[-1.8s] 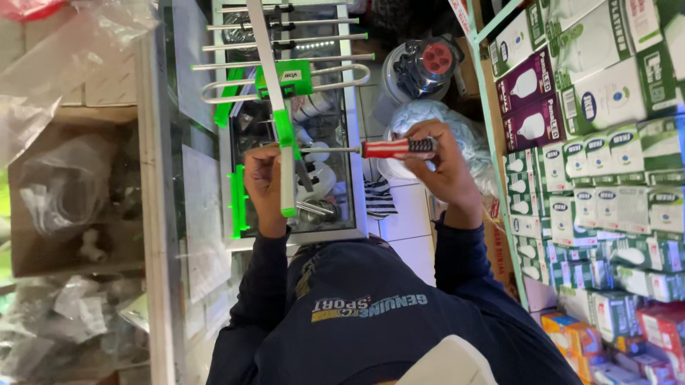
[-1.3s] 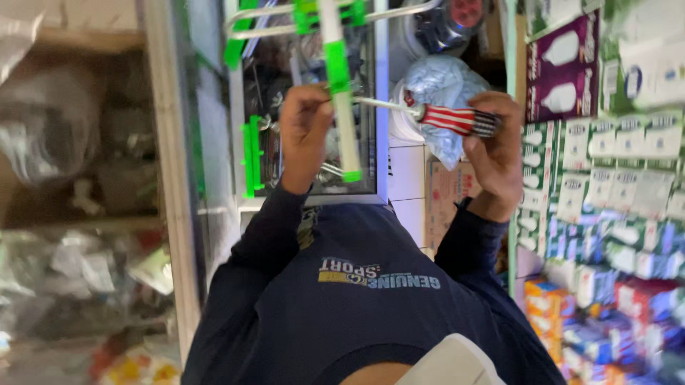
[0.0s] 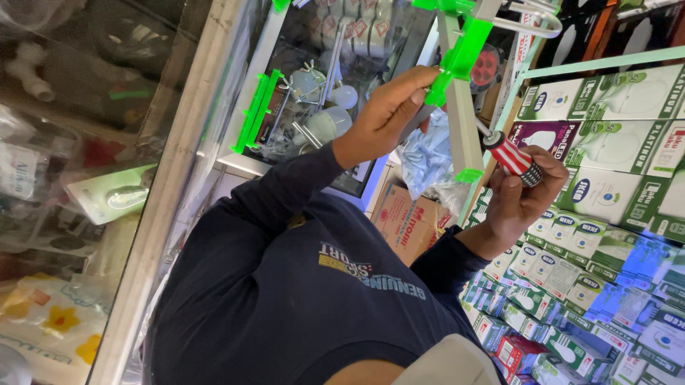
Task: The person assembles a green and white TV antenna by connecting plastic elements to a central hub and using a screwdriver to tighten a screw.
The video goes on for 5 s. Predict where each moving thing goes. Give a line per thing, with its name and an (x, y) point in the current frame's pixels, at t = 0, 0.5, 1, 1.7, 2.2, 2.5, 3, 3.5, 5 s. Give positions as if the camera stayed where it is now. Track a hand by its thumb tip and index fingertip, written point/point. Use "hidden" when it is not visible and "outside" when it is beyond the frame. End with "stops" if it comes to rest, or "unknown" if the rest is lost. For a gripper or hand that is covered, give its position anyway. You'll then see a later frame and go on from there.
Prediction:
green and white TV antenna: (466, 51) (471, 61) (481, 61) (456, 48) (438, 42) (441, 44) (451, 41) (451, 45) (454, 57)
flag-patterned screwdriver: (505, 152) (509, 155) (522, 150) (517, 145) (498, 140) (506, 137) (500, 143) (501, 150) (499, 153)
left hand: (419, 97)/(443, 76) (425, 104)/(454, 84) (428, 100)/(460, 76) (409, 86)/(431, 67) (408, 75)/(436, 67) (414, 75)/(435, 68) (430, 75)/(448, 75) (429, 81)/(447, 78) (430, 88)/(446, 82)
right hand: (515, 178)/(538, 160) (524, 181)/(544, 161) (542, 177)/(559, 157) (541, 176)/(565, 154) (517, 167)/(551, 149) (529, 159)/(556, 145) (516, 170)/(545, 151) (522, 173)/(547, 154) (525, 173)/(543, 163)

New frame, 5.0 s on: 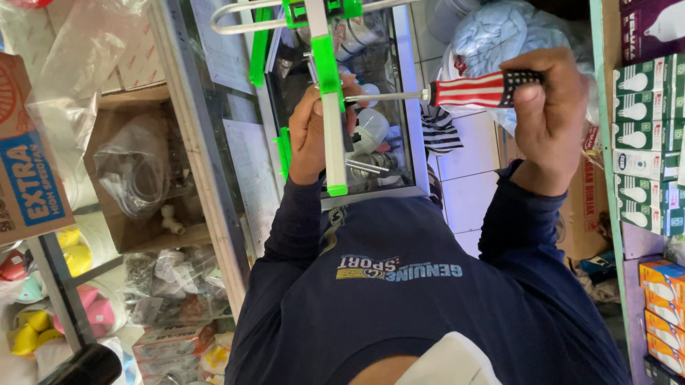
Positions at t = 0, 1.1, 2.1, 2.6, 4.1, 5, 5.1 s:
green and white TV antenna: (325, 62) (322, 64) (323, 71) (320, 76) (317, 79) stops
flag-patterned screwdriver: (454, 92) (449, 93) (442, 103) stops
left hand: (319, 104)/(343, 79) (318, 104)/(341, 82) (316, 109)/(340, 92) (316, 114)/(340, 99) (317, 113)/(344, 99) (322, 115)/(344, 103) (322, 116)/(343, 106)
right hand: (502, 91)/(514, 67) (488, 102)/(509, 69) (481, 109)/(494, 81) (480, 112)/(496, 79) (486, 99)/(497, 67) (498, 91)/(493, 71) (489, 99)/(492, 76)

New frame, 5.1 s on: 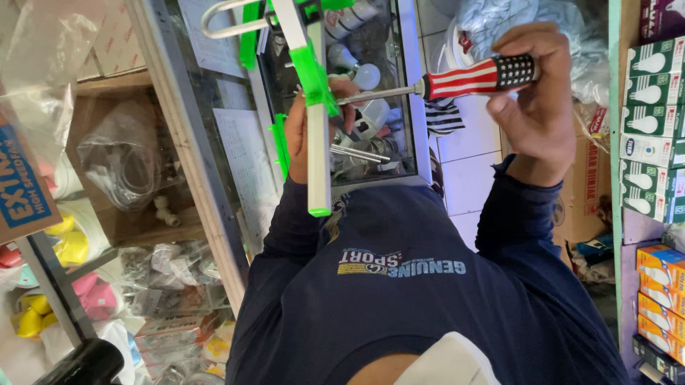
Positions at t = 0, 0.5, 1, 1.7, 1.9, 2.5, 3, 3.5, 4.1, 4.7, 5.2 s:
green and white TV antenna: (307, 66) (301, 68) (305, 68) (306, 70) (296, 68) (312, 72) (310, 70) (303, 74) (305, 74) (311, 65) (290, 96)
flag-patterned screwdriver: (447, 83) (425, 92) (424, 92) (415, 86) (409, 93) (426, 92) (422, 94) (406, 92) (411, 90) (426, 95) (460, 98)
left hand: (317, 105)/(340, 93) (315, 106)/(338, 86) (320, 105)/(337, 86) (311, 108)/(336, 90) (301, 100)/(329, 89) (323, 110)/(340, 92) (322, 109)/(338, 88) (316, 110)/(333, 89) (321, 109)/(338, 91) (316, 101)/(337, 85) (291, 98)/(312, 82)
right hand: (502, 83)/(506, 56) (496, 95)/(508, 65) (496, 96)/(507, 65) (483, 97)/(517, 60) (484, 96)/(500, 64) (501, 88)/(505, 59) (495, 90)/(503, 60) (488, 102)/(508, 65) (486, 104)/(508, 65) (487, 96)/(496, 64) (482, 109)/(484, 87)

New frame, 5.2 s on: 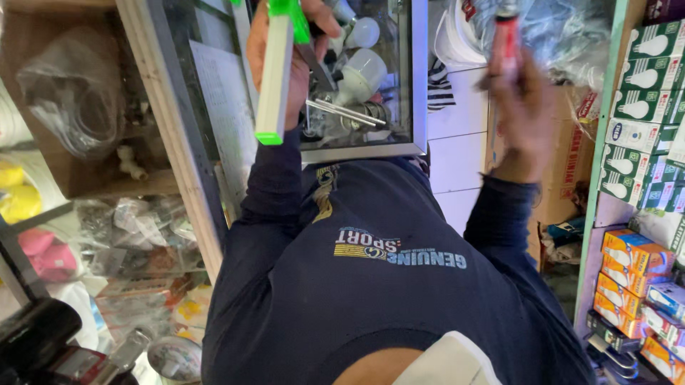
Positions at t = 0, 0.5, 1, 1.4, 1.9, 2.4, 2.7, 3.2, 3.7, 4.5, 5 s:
green and white TV antenna: (281, 27) (276, 38) (276, 38) (279, 33) (278, 30) (261, 31) outside outside outside outside outside
flag-patterned screwdriver: (505, 41) (389, 40) (335, 14) stops
short aluminium rod: (350, 112) (350, 112) (350, 112) (329, 111) (314, 120) (392, 66) (499, 16) outside outside outside hidden
left hand: (282, 29)/(309, 13) (293, 36)/(300, 17) (293, 38)/(302, 21) (294, 39)/(303, 18) (293, 51)/(305, 28) (280, 43)/(304, 19) (357, 16)/outside outside (508, 6)/outside outside outside
right hand: (496, 74)/(501, 48) (386, 64)/(399, 43) (355, 111)/(355, 104) (355, 119)/(348, 107) (356, 114)/(351, 106) (401, 69)/(395, 65) (454, 24)/(433, 18) outside outside outside unknown

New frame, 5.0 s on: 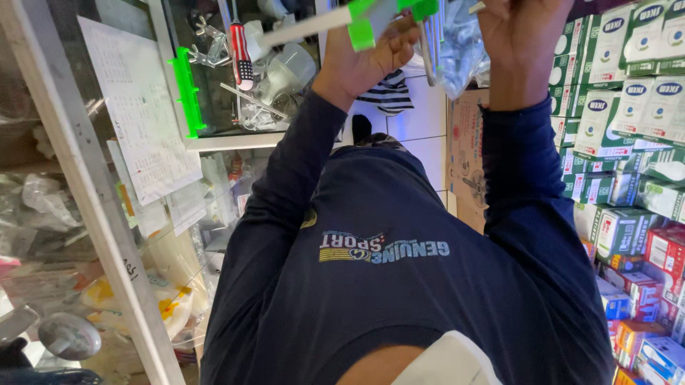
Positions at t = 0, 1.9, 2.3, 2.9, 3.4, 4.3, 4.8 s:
green and white TV antenna: (391, 11) (294, 53) (288, 52) (278, 50) (270, 49) (271, 46) (281, 54)
short aluminium rod: hidden (353, 55) (323, 51) (325, 1) (319, 3) (309, 7) outside
left hand: outside/(407, 5) (293, 34)/(287, 16) unknown

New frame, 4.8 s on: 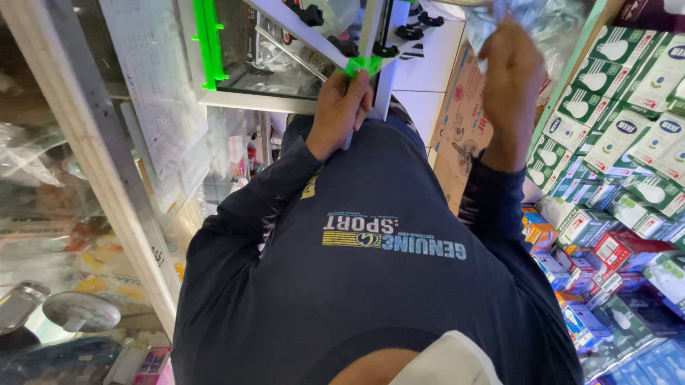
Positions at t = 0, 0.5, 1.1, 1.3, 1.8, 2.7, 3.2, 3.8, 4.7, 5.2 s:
short aluminium rod: (500, 13) (409, 51) (401, 57) (402, 57) (405, 64) (411, 66) (403, 63) stops
left hand: (362, 73)/(366, 87) (362, 72)/(366, 81) (374, 79)/(369, 76) (377, 81)/(373, 75) (377, 87)/(375, 78) (377, 85)/(376, 70) (376, 86)/(375, 75) (374, 88)/(371, 85) (374, 88)/(374, 71) (373, 93)/(366, 62)
right hand: (501, 32)/(484, 44) (427, 73)/(417, 49) (427, 70)/(408, 54) (429, 71)/(409, 56) (421, 71)/(409, 58) (427, 76)/(436, 77) (416, 71)/(423, 71) (422, 76)/(425, 71) (410, 67)/(418, 62) (415, 76)/(416, 67)

